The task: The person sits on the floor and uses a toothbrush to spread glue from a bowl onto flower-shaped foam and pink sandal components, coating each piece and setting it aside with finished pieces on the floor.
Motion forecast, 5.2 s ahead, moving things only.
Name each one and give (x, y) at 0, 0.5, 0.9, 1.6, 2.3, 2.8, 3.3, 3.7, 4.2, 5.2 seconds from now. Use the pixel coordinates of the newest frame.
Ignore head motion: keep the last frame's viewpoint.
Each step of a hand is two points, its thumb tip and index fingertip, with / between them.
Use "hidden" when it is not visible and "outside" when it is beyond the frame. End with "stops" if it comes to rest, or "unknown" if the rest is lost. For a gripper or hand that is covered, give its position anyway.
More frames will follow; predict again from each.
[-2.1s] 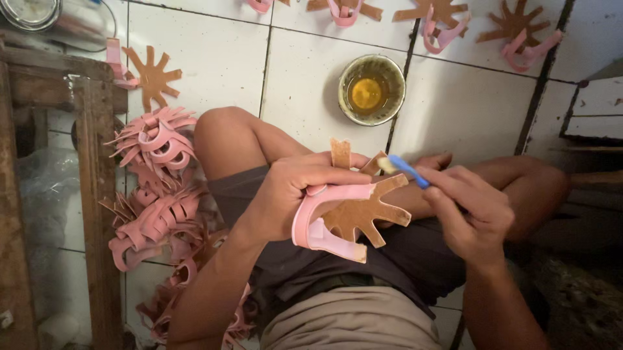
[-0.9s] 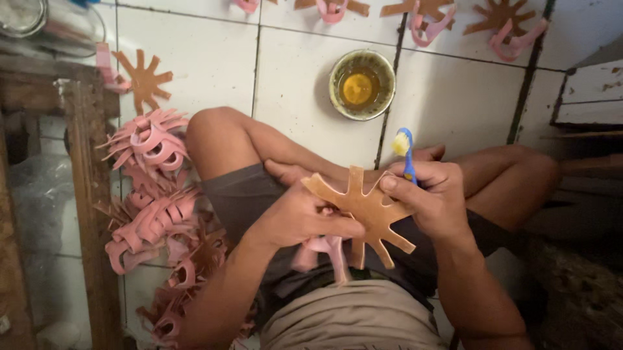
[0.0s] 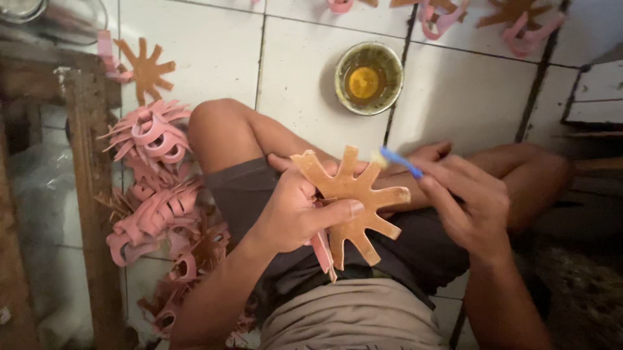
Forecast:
blue toothbrush: (405, 165) (422, 167) (418, 164) (467, 145) (437, 133) (426, 153) (430, 161) (407, 143) (415, 165) (473, 103)
pink and tan flower-shaped sandal upper: (347, 199) (340, 183) (340, 187) (328, 173) (332, 166) (327, 167) (321, 156) (317, 152) (316, 156) (277, 139)
left hand: (351, 207)/(365, 172) (353, 194)/(362, 177) (355, 194)/(366, 164) (344, 173)/(351, 154) (343, 167)/(351, 139) (340, 160)/(344, 130) (343, 147)/(356, 138) (328, 139)/(360, 147) (332, 146)/(363, 169) (331, 142)/(316, 143)
right hand: (430, 174)/(427, 157) (443, 180)/(440, 163) (436, 172)/(431, 152) (479, 161)/(472, 149) (446, 154)/(443, 139) (435, 170)/(433, 156) (446, 175)/(441, 163) (427, 165)/(426, 149) (434, 176)/(427, 166) (484, 116)/(484, 108)

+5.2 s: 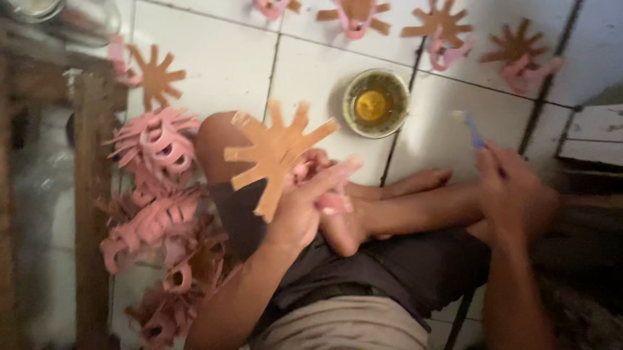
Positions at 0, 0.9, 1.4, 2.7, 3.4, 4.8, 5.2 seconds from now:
blue toothbrush: (474, 134) (448, 142) (436, 145) (400, 123) (413, 104) (426, 112) (415, 142)
pink and tan flower-shaped sandal upper: (290, 160) (307, 127) outside outside stops
pink and tan flower-shaped sandal upper: hidden hidden hidden hidden hidden (274, 136) (337, 200)
left hand: (341, 165)/(326, 165) (335, 139)/(330, 146) outside (244, 60)/(231, 42) (221, 127)/(219, 116) (259, 157)/(259, 136) (332, 180)/(335, 164)
right hand: (484, 148)/(484, 140) (460, 165)/(460, 155) (443, 163)/(442, 158) (410, 143)/(411, 133) (419, 121)/(412, 118) (428, 130)/(419, 124) (424, 163)/(413, 148)

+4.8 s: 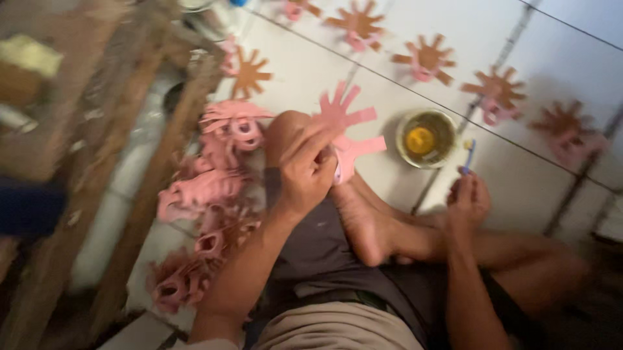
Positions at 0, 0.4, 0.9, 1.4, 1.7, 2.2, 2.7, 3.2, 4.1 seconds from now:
blue toothbrush: (469, 159) (458, 177) (445, 189) (444, 197) (495, 202) (441, 201) (435, 211) (458, 211) (450, 169)
pink and tan flower-shaped sandal upper: (345, 131) (376, 208) (393, 233) (391, 239) (397, 207) (397, 232) (393, 239) (398, 222) (387, 195)
left hand: (325, 147)/(334, 127) (376, 189)/(383, 176) (396, 209)/(419, 182) (396, 221)/(413, 193) (393, 219)/(405, 197) (391, 230)/(418, 211) (391, 237)/(428, 219) (391, 213)/(411, 203) (371, 225)/(384, 194)
right hand: (469, 176)/(460, 169) (462, 198)/(455, 183) (455, 213)/(459, 195) (459, 222)/(462, 206) (500, 227)/(499, 212) (459, 219)/(458, 204) (459, 226)/(460, 207) (477, 231)/(476, 212) (460, 189)/(462, 177)

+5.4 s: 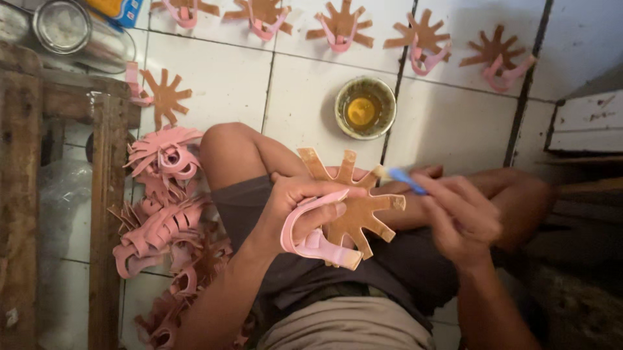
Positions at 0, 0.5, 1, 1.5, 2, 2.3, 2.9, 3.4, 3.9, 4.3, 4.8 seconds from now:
blue toothbrush: (406, 181) (449, 157) (412, 164) (392, 176) (390, 172) (426, 165) (394, 170) (398, 186) (420, 157) (392, 166) (411, 180)
pink and tan flower-shaped sandal upper: (344, 209) (365, 199) (340, 209) (334, 207) (333, 206) (323, 192) (328, 192) (322, 185) (318, 185) (321, 186) (318, 171)
left hand: (339, 208)/(355, 194) (321, 203)/(335, 176) (348, 218)/(356, 206) (343, 212)/(353, 185) (342, 212)/(354, 182) (335, 195)/(340, 189) (342, 196)/(347, 167) (329, 181)/(341, 177) (324, 180)/(332, 167) (327, 186)/(332, 164) (328, 167)/(346, 177)
right hand: (424, 187)/(423, 169) (415, 178)/(413, 178) (414, 187)/(403, 173) (412, 192)/(408, 174) (410, 187)/(408, 170) (437, 183)/(435, 167) (416, 185)/(415, 167) (416, 200)/(415, 184) (430, 177)/(431, 159) (411, 186)/(412, 169) (425, 197)/(424, 182)

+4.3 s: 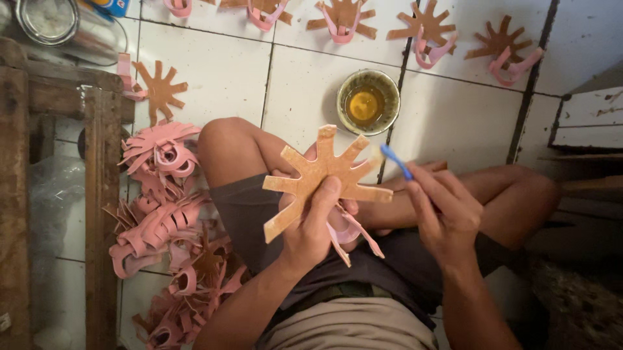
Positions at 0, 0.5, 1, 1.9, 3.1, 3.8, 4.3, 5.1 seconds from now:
blue toothbrush: (397, 163) (416, 178) (409, 166) (383, 178) (406, 240) (469, 117) (412, 196) outside
pink and tan flower-shaped sandal upper: (325, 185) (322, 169) (320, 167) (284, 163) (380, 129) (366, 166) (418, 121) outside
left hand: (331, 185)/(336, 162) (332, 165)/(350, 175) (331, 165)/(357, 188) (340, 171)/(326, 175) (386, 140)/(397, 145) (363, 180)/(364, 197) (411, 130)/(427, 131) (370, 197)/(372, 186)
right hand: (417, 184)/(418, 166) (430, 195)/(430, 180) (427, 187)/(425, 172) (403, 194)/(399, 178) (389, 210)/(410, 186) (480, 149)/(485, 134) (415, 187)/(422, 172) outside

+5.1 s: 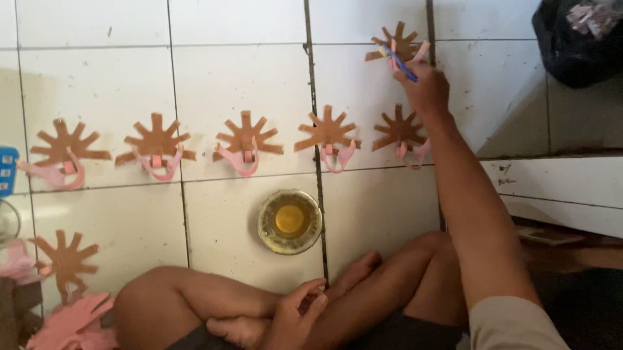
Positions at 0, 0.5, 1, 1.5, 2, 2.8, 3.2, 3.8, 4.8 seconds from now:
blue toothbrush: (400, 63) (406, 155) (399, 165) (391, 176) (390, 179) (389, 178) (398, 190) (140, 291) (273, 288)
pink and tan flower-shaped sandal upper: (76, 323) (76, 323) (76, 323) (59, 338) outside outside (49, 340) outside outside
bunch of pink sandal uppers: (83, 340) (83, 340) (83, 340) (83, 340) outside outside outside outside outside
left hand: (324, 299)/(324, 282) (322, 289)/(324, 273) (307, 296)/(308, 275) (96, 312)/(80, 300) outside outside/(95, 340) (86, 345)/(75, 333) outside outside
right hand: (394, 73)/(403, 68) (394, 160)/(395, 162) (386, 189)/(379, 194) (377, 183)/(373, 192) (376, 186)/(373, 194) (376, 186)/(371, 194) (378, 199)/(374, 206) (129, 315)/(115, 314) (249, 308)/(239, 315)

